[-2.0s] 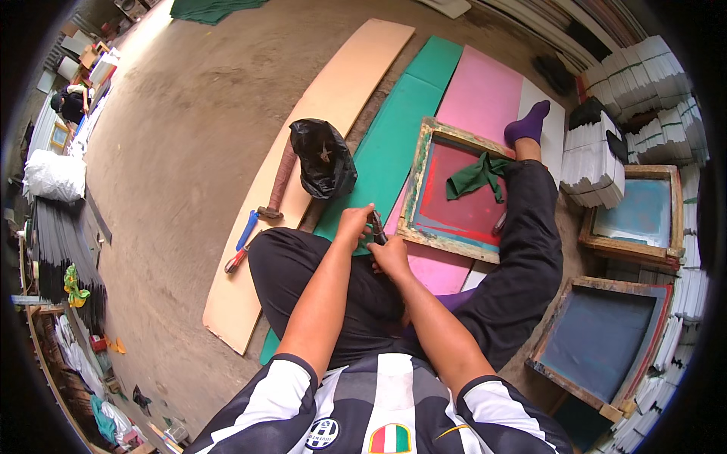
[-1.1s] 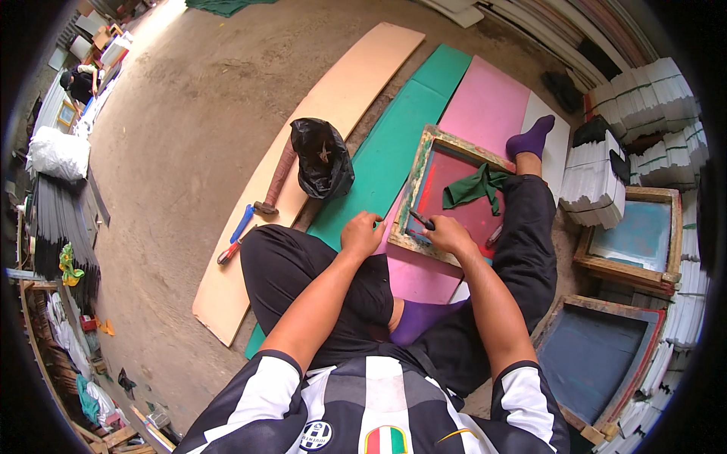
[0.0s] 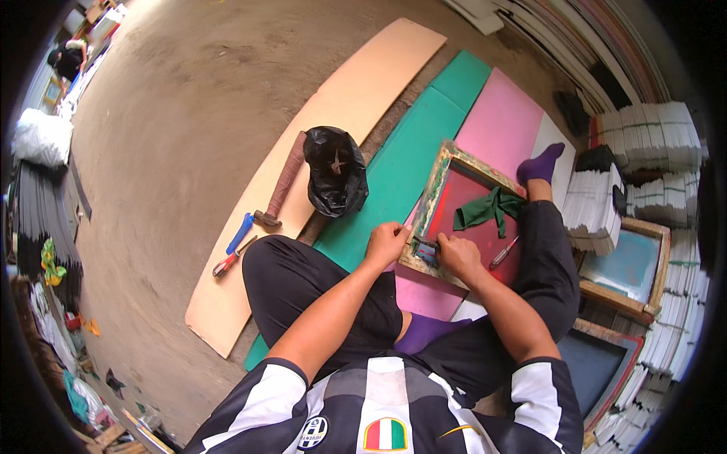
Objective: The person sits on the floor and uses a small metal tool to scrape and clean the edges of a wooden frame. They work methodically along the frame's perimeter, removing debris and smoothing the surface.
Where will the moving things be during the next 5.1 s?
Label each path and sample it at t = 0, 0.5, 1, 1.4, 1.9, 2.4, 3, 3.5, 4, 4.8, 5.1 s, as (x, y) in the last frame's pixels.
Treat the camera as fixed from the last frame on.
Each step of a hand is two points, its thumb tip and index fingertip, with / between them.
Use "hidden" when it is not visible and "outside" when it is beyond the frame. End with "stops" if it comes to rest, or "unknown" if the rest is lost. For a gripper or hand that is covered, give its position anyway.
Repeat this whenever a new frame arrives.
black-handled metal pliers: (428, 243) (416, 244) (432, 228) (429, 224) (426, 227) (399, 241) (432, 221) (432, 216) (424, 222) (427, 232) (426, 230)
left hand: (408, 228)/(404, 231) (391, 226)/(390, 231) (370, 229)/(362, 229) (374, 229)/(366, 232) (383, 225)/(375, 225) (384, 226)/(383, 234) (370, 225)/(360, 223) (386, 231)/(378, 228) (392, 226)/(384, 223) (367, 222)/(363, 220) (367, 224)/(363, 222)
right hand: (440, 249)/(445, 243) (422, 254)/(428, 246) (432, 238)/(439, 240) (434, 236)/(442, 237) (435, 233)/(441, 231) (412, 249)/(420, 245) (431, 231)/(440, 232) (434, 227)/(445, 232) (432, 233)/(439, 229) (429, 220)/(418, 229) (429, 216)/(414, 226)

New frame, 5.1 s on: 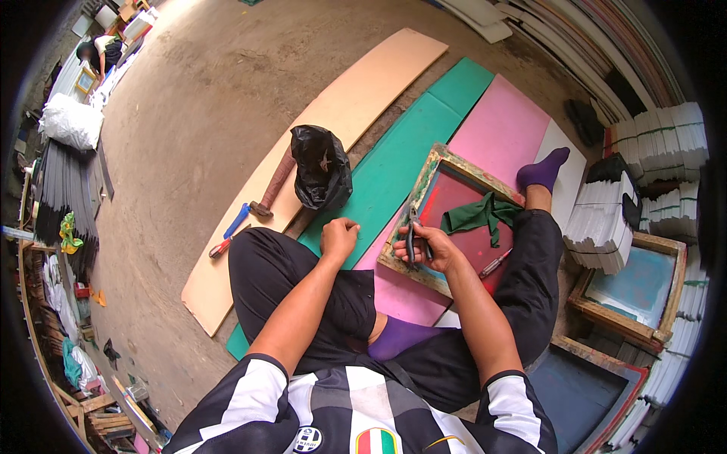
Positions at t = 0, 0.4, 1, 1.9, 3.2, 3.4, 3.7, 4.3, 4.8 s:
black-handled metal pliers: (413, 236) (418, 226) (390, 236) (412, 229) (419, 216) (409, 218) (369, 233) (368, 236) (411, 222)
left hand: (357, 226)/(354, 225) (359, 227)/(353, 225) (371, 219)/(377, 226) (359, 222)/(351, 218) (363, 221)/(359, 220) (366, 217)/(363, 218) (358, 215)/(362, 220) (348, 214)/(344, 214) (376, 232)/(371, 227)
right hand: (416, 222)/(402, 231) (411, 238)/(413, 239) (406, 249)/(405, 241) (418, 214)/(404, 222) (423, 228)/(425, 223) (416, 233)/(418, 227) (374, 248)/(379, 246) (367, 235)/(364, 244) (417, 205)/(403, 212)

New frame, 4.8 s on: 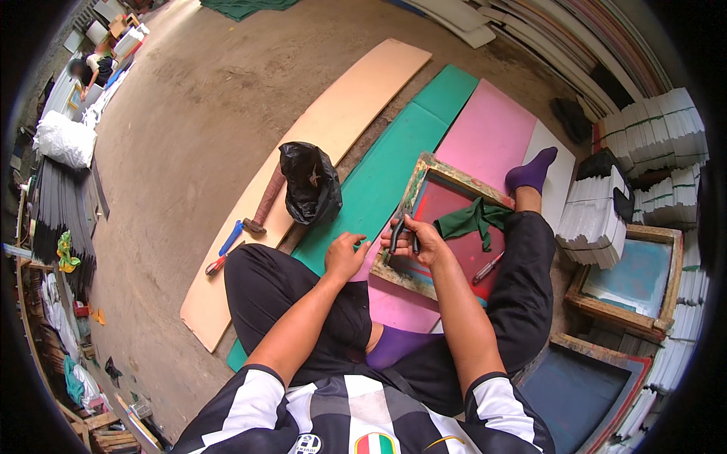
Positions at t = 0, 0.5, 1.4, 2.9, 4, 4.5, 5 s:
black-handled metal pliers: (402, 232) (413, 219) (371, 250) (415, 209) (405, 219) (409, 218) (416, 207)
left hand: (368, 243)/(363, 238) (384, 258)/(380, 246) (354, 231)/(354, 234) (383, 252)/(378, 246) (351, 232)/(341, 235) (354, 232)/(345, 236) (359, 231)/(350, 234)
right hand: (407, 214)/(393, 222) (406, 234)/(407, 232) (373, 258)/(380, 258) (415, 223)/(417, 217) (409, 203)/(398, 213) (409, 203)/(401, 213) (421, 221)/(421, 215)

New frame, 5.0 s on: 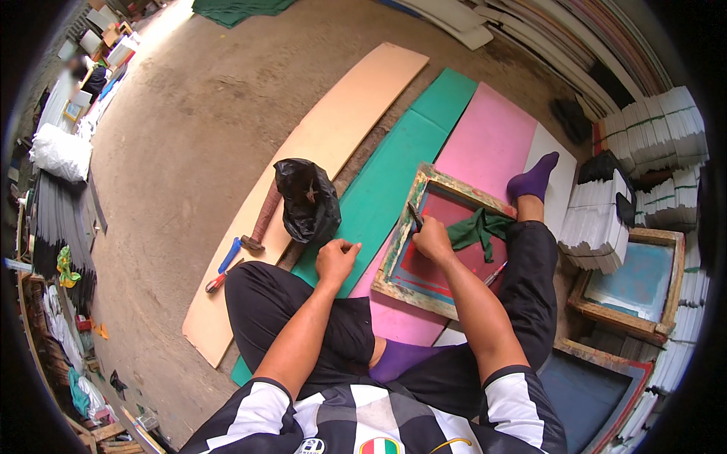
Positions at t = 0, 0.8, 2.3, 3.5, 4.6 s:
black-handled metal pliers: (416, 218) (379, 251) (409, 222) (408, 219) (414, 212)
left hand: (358, 244)/(350, 248) (344, 243)/(342, 249) (382, 259)/(375, 256) (385, 267)/(377, 255) (382, 260)/(377, 253)
right hand: (421, 232)/(422, 225) (377, 254)/(376, 262) (412, 236)/(414, 229) (415, 204)/(400, 214) (419, 227)/(419, 222)

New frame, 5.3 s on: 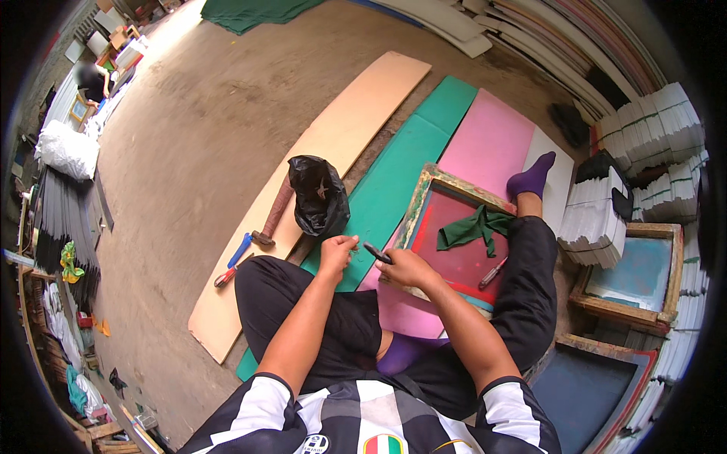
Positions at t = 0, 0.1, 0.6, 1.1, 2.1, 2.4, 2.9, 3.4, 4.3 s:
black-handled metal pliers: (378, 254) (389, 246) (418, 217) (426, 212) (372, 249) (372, 254) (418, 213) (423, 209) (425, 199)
left hand: (358, 238)/(356, 245) (354, 242)/(348, 247) (393, 264)/(386, 253) (396, 267)/(387, 254) (359, 232)/(364, 238) (352, 239)/(350, 241) (394, 267)/(386, 254) (395, 268)/(388, 254) (391, 262)/(385, 252)
right hand: (378, 262)/(388, 263) (384, 251)/(388, 258) (422, 202)/(410, 212) (421, 208)/(418, 214) (378, 264)/(384, 262) (369, 256)/(373, 264) (423, 199)/(411, 208) (428, 194)/(415, 202) (426, 215)/(428, 207)

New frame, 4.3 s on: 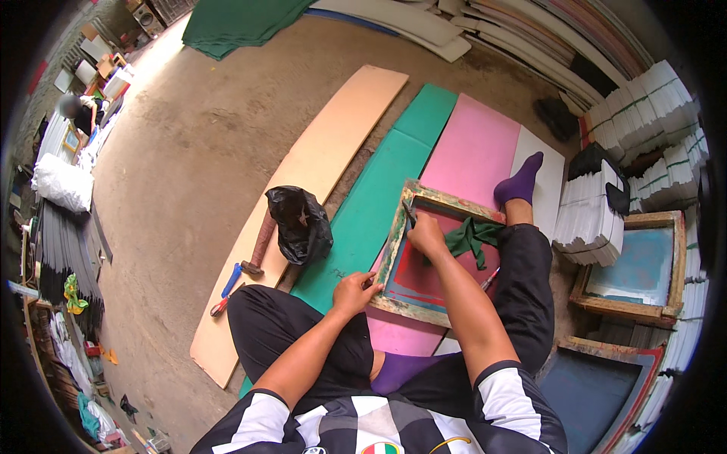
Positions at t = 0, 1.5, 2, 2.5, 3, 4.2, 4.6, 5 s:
black-handled metal pliers: (410, 216) (406, 226) (412, 216) (379, 257) (370, 265) (413, 218) (414, 214) (392, 244)
left hand: (380, 283)/(373, 272) (384, 288)/(377, 275) (385, 290)/(379, 275) (355, 252)/(360, 256) (340, 260)/(338, 264) (384, 286)/(377, 275) (385, 287)/(378, 275) (365, 260)/(368, 259)
right hand: (412, 232)/(414, 223) (408, 209)/(397, 220) (415, 231)/(414, 226) (391, 271)/(389, 263) (366, 271)/(373, 274) (404, 223)/(404, 225) (414, 230)/(415, 229) (399, 261)/(398, 249)

